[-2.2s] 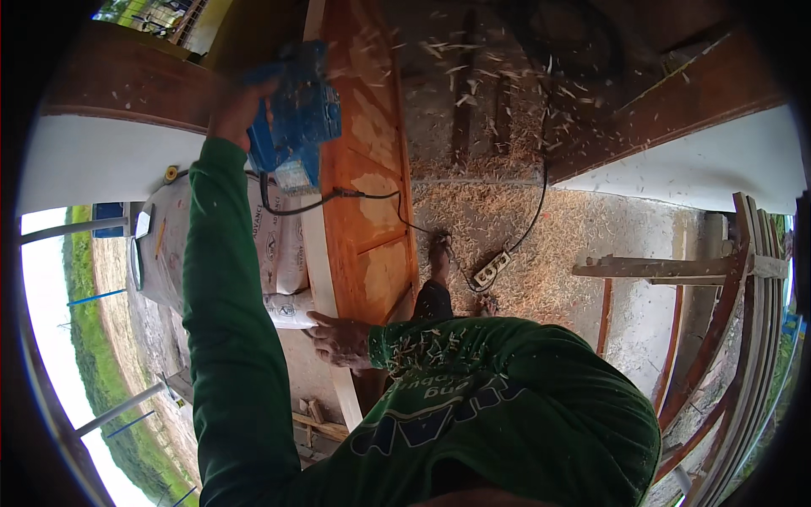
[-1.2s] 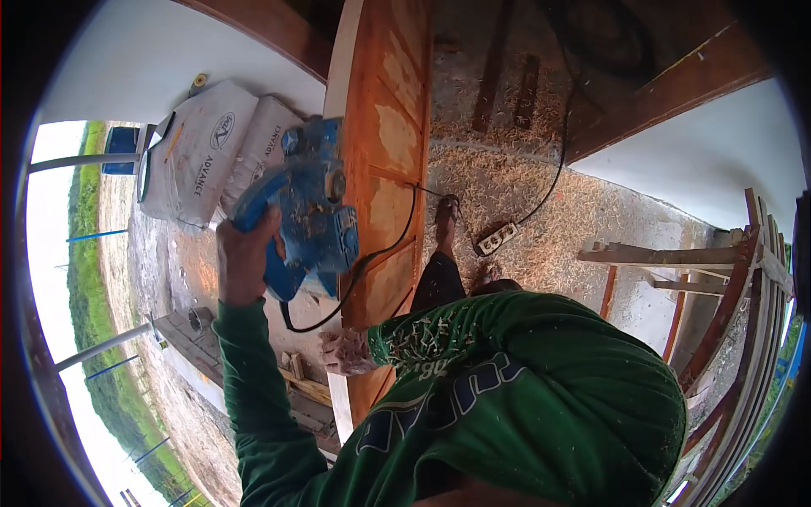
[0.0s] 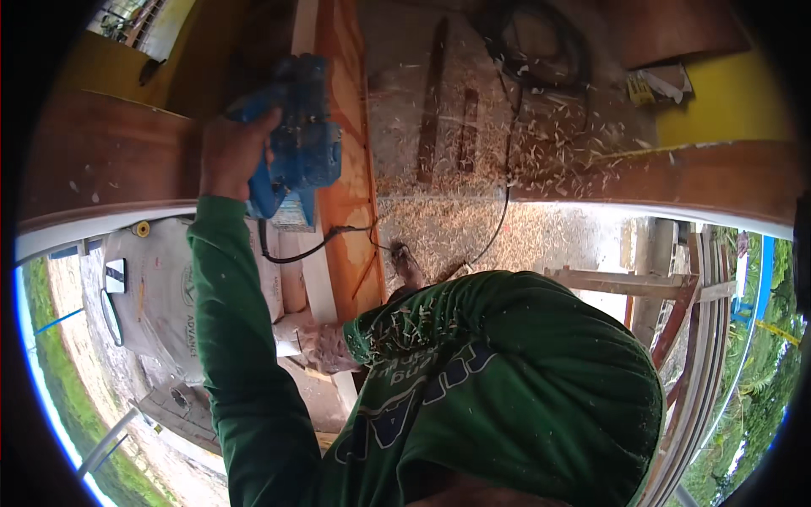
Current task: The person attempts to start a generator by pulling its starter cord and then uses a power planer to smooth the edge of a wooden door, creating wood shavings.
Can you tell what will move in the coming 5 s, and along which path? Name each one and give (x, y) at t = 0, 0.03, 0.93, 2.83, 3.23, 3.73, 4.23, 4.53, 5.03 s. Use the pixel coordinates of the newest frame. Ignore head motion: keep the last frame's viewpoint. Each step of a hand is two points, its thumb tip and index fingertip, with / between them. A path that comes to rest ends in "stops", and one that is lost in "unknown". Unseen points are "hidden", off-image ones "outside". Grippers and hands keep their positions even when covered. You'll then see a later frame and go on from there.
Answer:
blue electric planer: (294, 137) (300, 129) (299, 50) outside outside outside outside (263, 73) (216, 392)
black planer power cord: (340, 231) (343, 226) (328, 141) (342, 43) (341, 38) (351, 20) (363, 51) (352, 286) (343, 428)
left hand: (282, 104)/(273, 125) (286, 100)/(276, 121) (287, 27)/(277, 46) outside outside outside outside (158, 49)/(195, 88) (111, 451)/(120, 393)
right hand: (315, 322)/(297, 329) (313, 317)/(296, 324) (322, 302)/(315, 294) (299, 223)/(298, 224) (313, 215)/(300, 223) (311, 221)/(289, 203) (322, 321)/(313, 316) (293, 308)/(286, 300) (340, 313)/(299, 294)

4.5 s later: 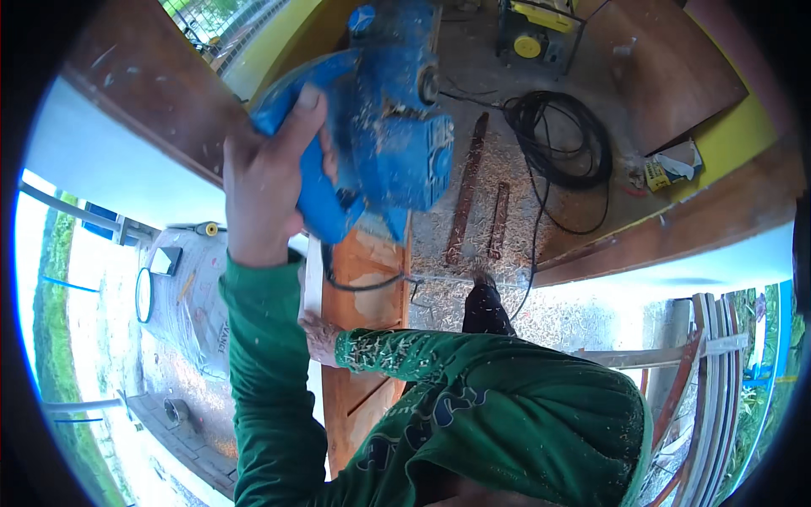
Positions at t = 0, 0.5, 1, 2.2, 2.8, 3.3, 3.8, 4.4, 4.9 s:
blue electric planer: (374, 124) (265, 329) outside outside outside outside (321, 496) outside outside
black planer power cord: (399, 278) (356, 411) (369, 431) outside outside (406, 482) (388, 459) (468, 457) outside
left hand: (318, 82)/(325, 118) (138, 324)/(176, 293) outside/(322, 503) outside outside outside (303, 495)/(302, 495) outside outside
right hand: (316, 345)/(312, 337) (359, 359)/(327, 330) (410, 431)/(387, 408) (470, 481)/(465, 479) (483, 468)/(483, 464) (492, 460)/(491, 456) (493, 449)/(496, 444) (510, 448)/(509, 443) (468, 477)/(466, 472)

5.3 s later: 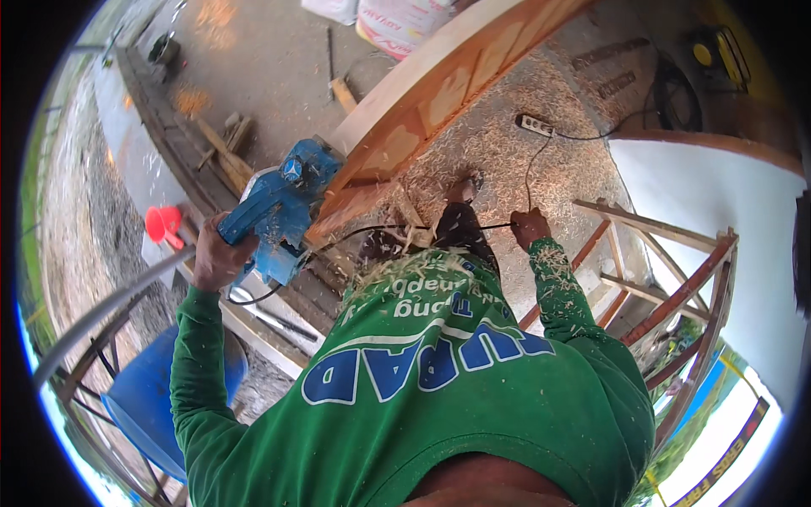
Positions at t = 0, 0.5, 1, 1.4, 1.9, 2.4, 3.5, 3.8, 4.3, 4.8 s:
blue electric planer: (281, 209) (348, 103) (442, 8) outside outside outside outside outside outside outside
black planer power cord: (387, 227) (402, 187) (429, 135) (430, 108) (505, 55) (484, 74) (546, 6) outside (583, 32) (592, 20)
left hand: (252, 233)/(247, 233) (312, 112)/(307, 112) outside outside outside outside outside outside outside outside
right hand: (513, 223)/(515, 217) (507, 213)/(513, 217) (525, 197)/(530, 197) (521, 177)/(523, 182) (550, 153)/(549, 155) (565, 192)/(565, 196) outside outside (440, 24)/(449, 33) (448, 10)/(469, 14)

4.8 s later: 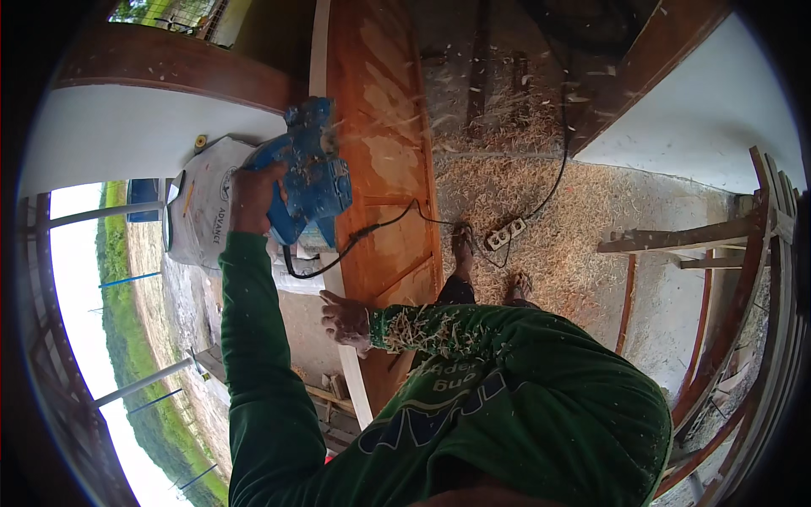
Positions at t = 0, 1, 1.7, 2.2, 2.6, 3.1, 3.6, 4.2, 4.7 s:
blue electric planer: (304, 175) (291, 205) (308, 220) (307, 81) (286, 147) (313, 239) (310, 116) (311, 56) (317, 18)
black planer power cord: (374, 228) (362, 250) (381, 270) (370, 145) (356, 208) (387, 290) (356, 168) (349, 117) (346, 69)
left hand: (284, 161)/(284, 171) (259, 195)/(261, 206) (288, 213)/(288, 222) (288, 37)/(294, 40) (259, 119)/(261, 138) (293, 233)/(296, 239) (293, 95)/(292, 107) (301, 35)/(297, 49) (309, 2)/(304, 16)
right hand: (328, 335)/(339, 318) (363, 370)/(353, 370) (337, 352)/(341, 355) (368, 349)/(345, 335) (348, 338)/(339, 342) (352, 354)/(344, 351) (351, 295)/(343, 287) (368, 265)/(344, 252) (359, 207)/(346, 203)

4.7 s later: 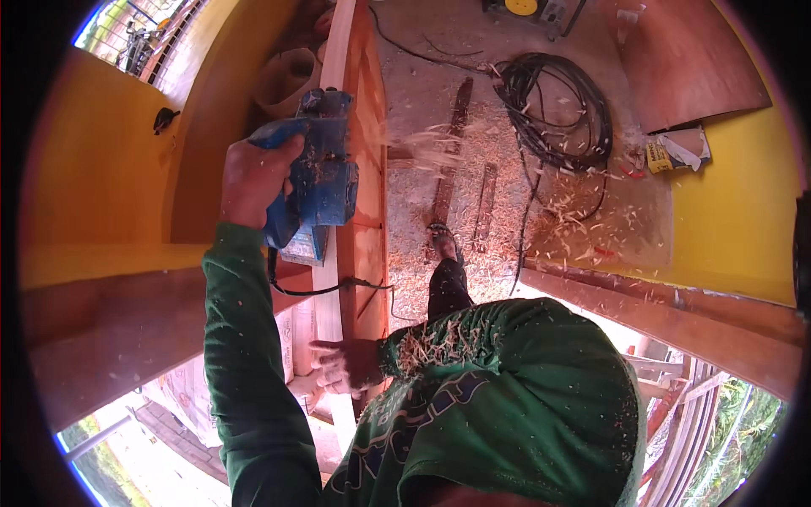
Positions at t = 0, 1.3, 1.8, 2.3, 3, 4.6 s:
blue electric planer: (312, 171) (311, 34) (303, 12) outside (230, 321) (338, 482)
black planer power cord: (355, 281) (350, 140) (342, 133) (347, 103) (360, 414) (395, 492)
left hand: (302, 135)/(291, 159) outside outside outside (84, 285)/(127, 266) (322, 483)/(324, 485)
right hand: (351, 388)/(338, 384) (313, 303)/(300, 293) (308, 269)/(273, 246) (304, 289)/(277, 288) (333, 423)/(321, 420) (365, 504)/(347, 505)

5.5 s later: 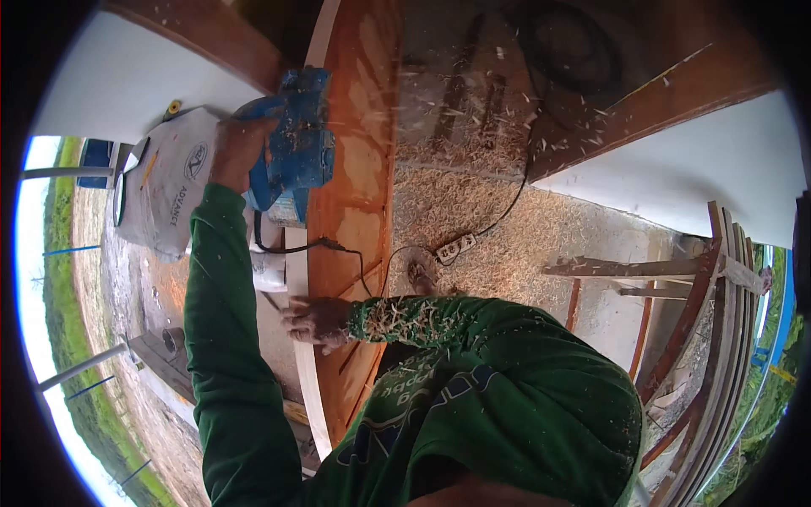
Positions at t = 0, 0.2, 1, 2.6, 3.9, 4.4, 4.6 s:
blue electric planer: (291, 142) (296, 115) (307, 49) outside outside outside outside
black planer power cord: (336, 247) (338, 216) (339, 133) (351, 26) (369, 7) outside outside
left hand: (276, 117)/(273, 132) (283, 87)/(279, 99) (296, 20)/(292, 30) outside outside outside outside
right hand: (325, 348)/(294, 331) (314, 338)/(285, 315) (307, 267)/(288, 251) (295, 117)/(286, 108) (306, 91)/(300, 82) (332, 123)/(302, 104) (318, 202)/(289, 184)

